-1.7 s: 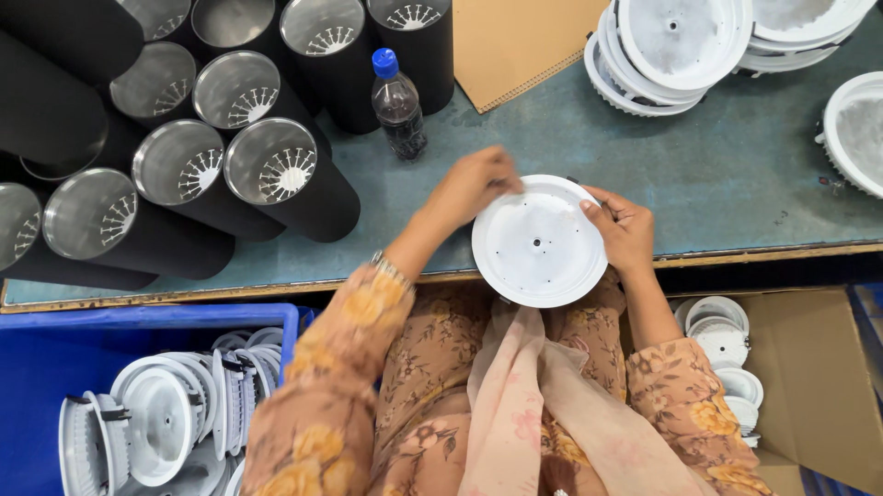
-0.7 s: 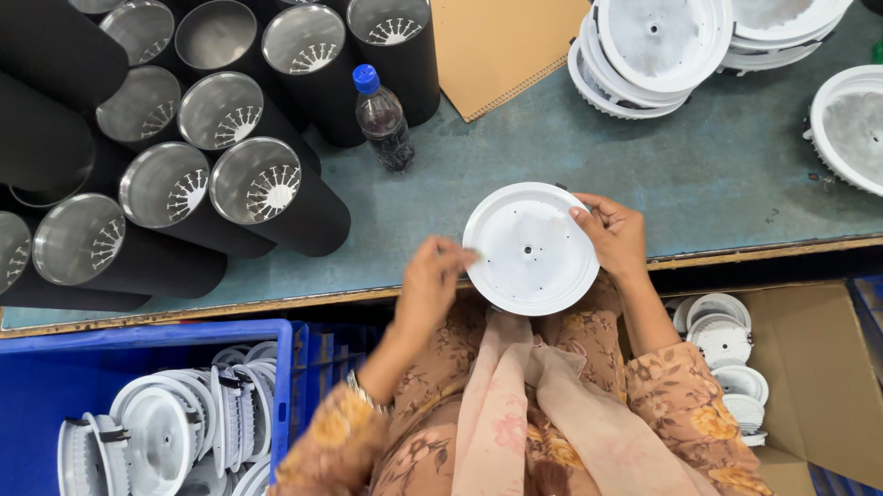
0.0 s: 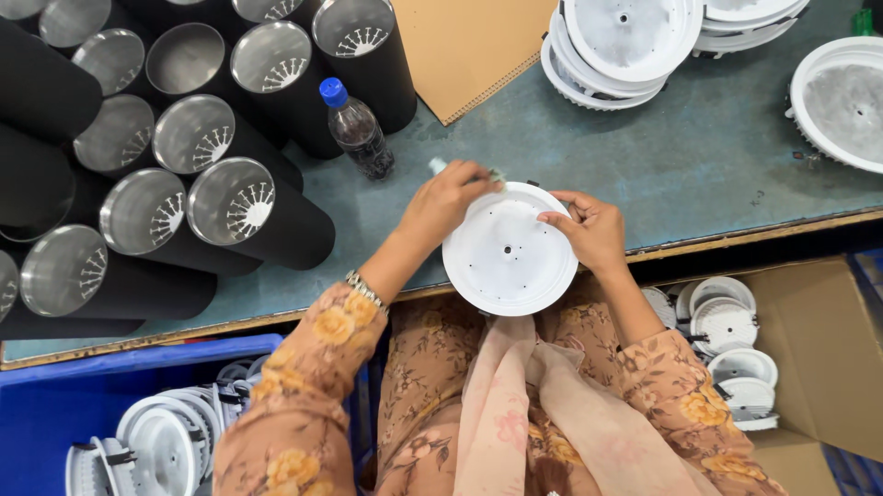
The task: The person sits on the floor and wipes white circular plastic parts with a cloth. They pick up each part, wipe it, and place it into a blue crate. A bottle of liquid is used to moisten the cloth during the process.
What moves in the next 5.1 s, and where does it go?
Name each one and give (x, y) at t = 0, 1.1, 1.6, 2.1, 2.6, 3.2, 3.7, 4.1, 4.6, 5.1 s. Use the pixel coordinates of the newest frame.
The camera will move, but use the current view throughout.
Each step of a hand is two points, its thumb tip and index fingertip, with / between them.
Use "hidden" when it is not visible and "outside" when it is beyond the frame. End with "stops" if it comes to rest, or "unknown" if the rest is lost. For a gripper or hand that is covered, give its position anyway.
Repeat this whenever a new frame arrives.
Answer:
white round plastic housing: (509, 249) (506, 252) (507, 250) (505, 250) (502, 237) (491, 221) (492, 218) (488, 207) (491, 208) (498, 204)
pale green cloth: (486, 175) (463, 206) (485, 159) (429, 292) (455, 293) (387, 229) (394, 265) (424, 260) (460, 275) (540, 222)
left hand: (477, 197)/(497, 187) (451, 227)/(471, 213) (506, 202)/(524, 202) (444, 305)/(465, 286) (445, 299)/(458, 290) (411, 230)/(423, 229) (419, 288)/(440, 260) (421, 280)/(442, 252) (447, 293)/(473, 260) (535, 241)/(564, 221)
right hand: (540, 215)/(549, 196) (537, 216)/(545, 199) (539, 216)/(547, 197) (541, 206)/(547, 198) (558, 196)/(556, 208) (524, 166)/(516, 173) (524, 161)/(515, 163) (528, 161)/(520, 163) (536, 162)/(525, 162) (562, 148)/(530, 157)

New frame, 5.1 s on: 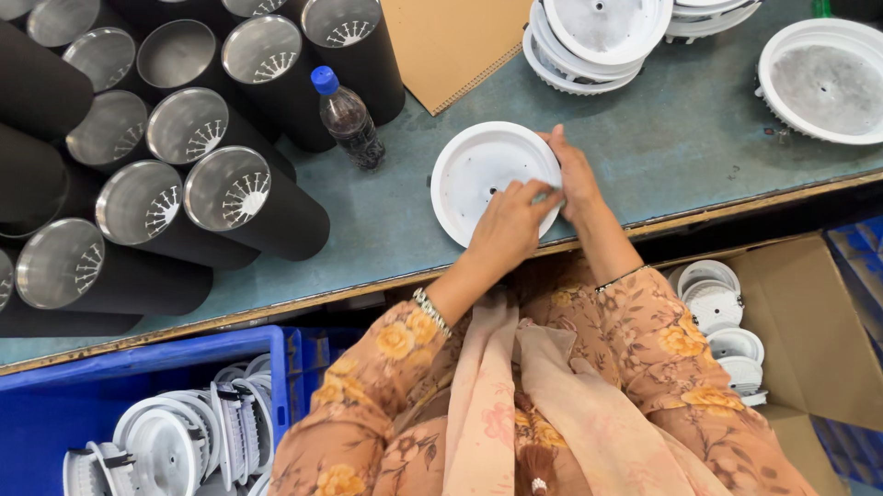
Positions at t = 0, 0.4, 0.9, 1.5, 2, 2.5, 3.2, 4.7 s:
pale green cloth: (538, 198) (527, 219) (432, 235) (500, 248) (501, 247) (502, 246) hidden (512, 244)
left hand: (533, 217)/(561, 196) (523, 238)/(557, 221) (450, 259)/(479, 250) (498, 262)/(499, 256) (512, 253)/(511, 249) (512, 251)/(514, 247) (536, 231)/(537, 230) (514, 239)/(514, 240)
right hand: (556, 127)/(525, 139) (558, 129)/(530, 144) (564, 130)/(530, 140) (538, 138)/(522, 153) (534, 134)/(518, 149) (535, 134)/(520, 149) (531, 133)/(524, 159) (529, 133)/(517, 153)

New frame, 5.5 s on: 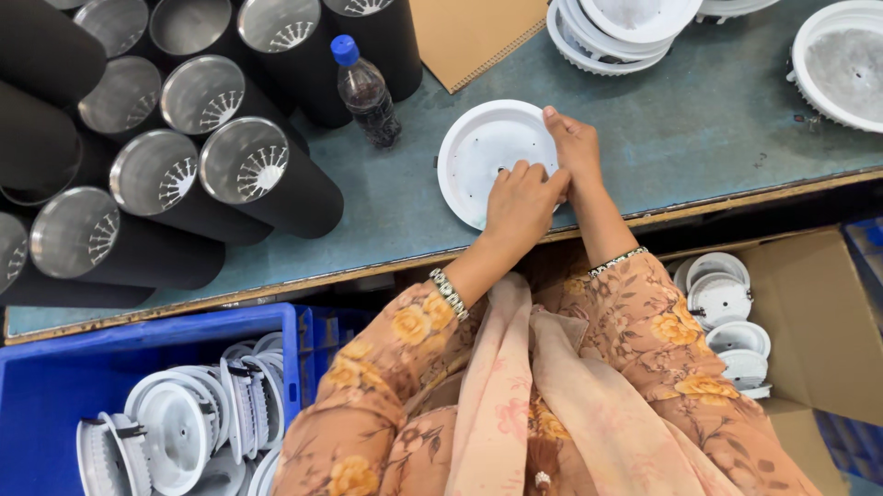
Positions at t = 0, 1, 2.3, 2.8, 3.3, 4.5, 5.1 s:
white round plastic housing: (501, 167) (505, 170) (510, 178) (508, 185) (440, 232) outside hidden
pale green cloth: hidden (448, 225) (387, 250) (411, 285) (408, 325) outside outside
left hand: (556, 192)/(557, 191) (491, 231)/(492, 229) (404, 238)/(402, 233) (402, 255)/(414, 253) (408, 288)/(413, 305) outside outside
right hand: (551, 112)/(537, 129) (584, 121)/(545, 124) (614, 128)/(542, 130) (588, 134)/(547, 133) (511, 179)/(486, 179) (469, 313)/(463, 315) (496, 319)/(500, 311)

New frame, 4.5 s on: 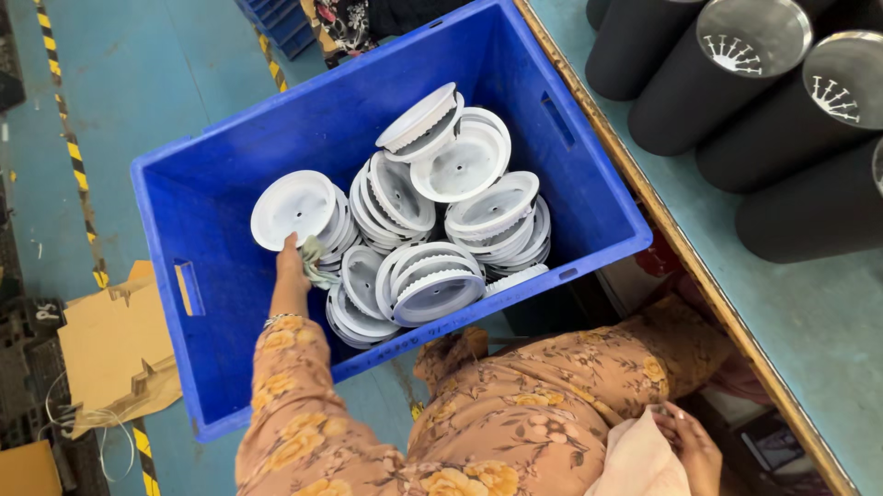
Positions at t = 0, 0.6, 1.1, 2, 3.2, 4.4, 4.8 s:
pale green cloth: (316, 262) (397, 208) (804, 424) outside outside (794, 341) (815, 341)
left hand: (290, 219)/(306, 229) (382, 149)/(408, 179) (841, 434)/(850, 421) outside outside (821, 317)/(837, 311) (837, 309)/(866, 320)
right hand: (673, 399)/(659, 387) (672, 426)/(676, 422) outside outside outside outside outside

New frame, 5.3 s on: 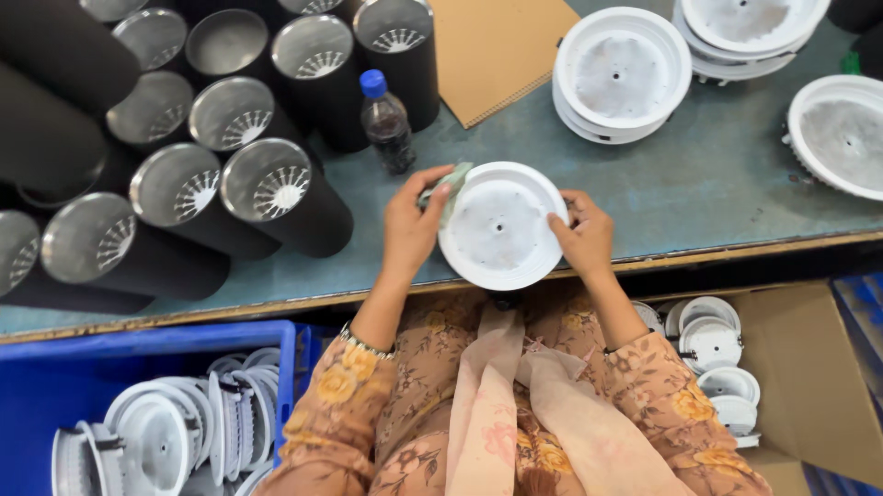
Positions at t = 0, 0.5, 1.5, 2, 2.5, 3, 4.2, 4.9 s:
pale green cloth: (448, 185) (542, 186) (419, 243) (472, 176) (433, 251) (492, 287) (541, 222) (531, 215)
left hand: (448, 187)/(448, 167) (525, 206)/(550, 178) (402, 263)/(432, 233) (460, 182)/(487, 179) (422, 267)/(453, 250) (491, 303)/(510, 285) (529, 236)/(552, 222) (518, 230)/(544, 214)
right hand: (550, 215)/(558, 195) (545, 213)/(553, 194) (543, 214)/(549, 194) (542, 217)/(548, 198) (546, 214)/(552, 196) (547, 212)/(552, 194) (579, 184)/(541, 204) (583, 187)/(536, 209)

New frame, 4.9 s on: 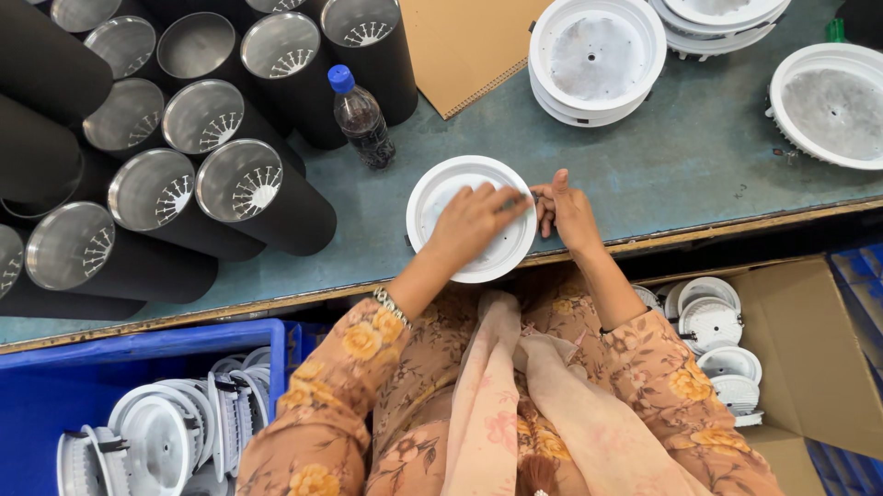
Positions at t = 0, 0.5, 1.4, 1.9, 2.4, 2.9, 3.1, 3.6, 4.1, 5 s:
pale green cloth: (513, 203) (509, 187) (495, 163) (534, 201) (498, 171) (537, 208) (503, 180) (525, 195) (523, 187) (500, 165)
left hand: (501, 219)/(527, 201) (500, 211)/(521, 190) (504, 207)/(523, 179) (507, 211)/(526, 185) (503, 205)/(520, 176) (512, 216)/(530, 188) (507, 215)/(524, 184) (512, 215)/(535, 188) (515, 207)/(538, 179) (504, 200)/(527, 175)
right hand: (566, 172)/(522, 196) (505, 231)/(524, 185) (521, 219)/(555, 167) (517, 220)/(553, 164) (523, 224)/(557, 167) (524, 216)/(553, 170) (521, 223)/(557, 172) (521, 224)/(558, 173) (533, 219)/(562, 175) (529, 220)/(564, 170)

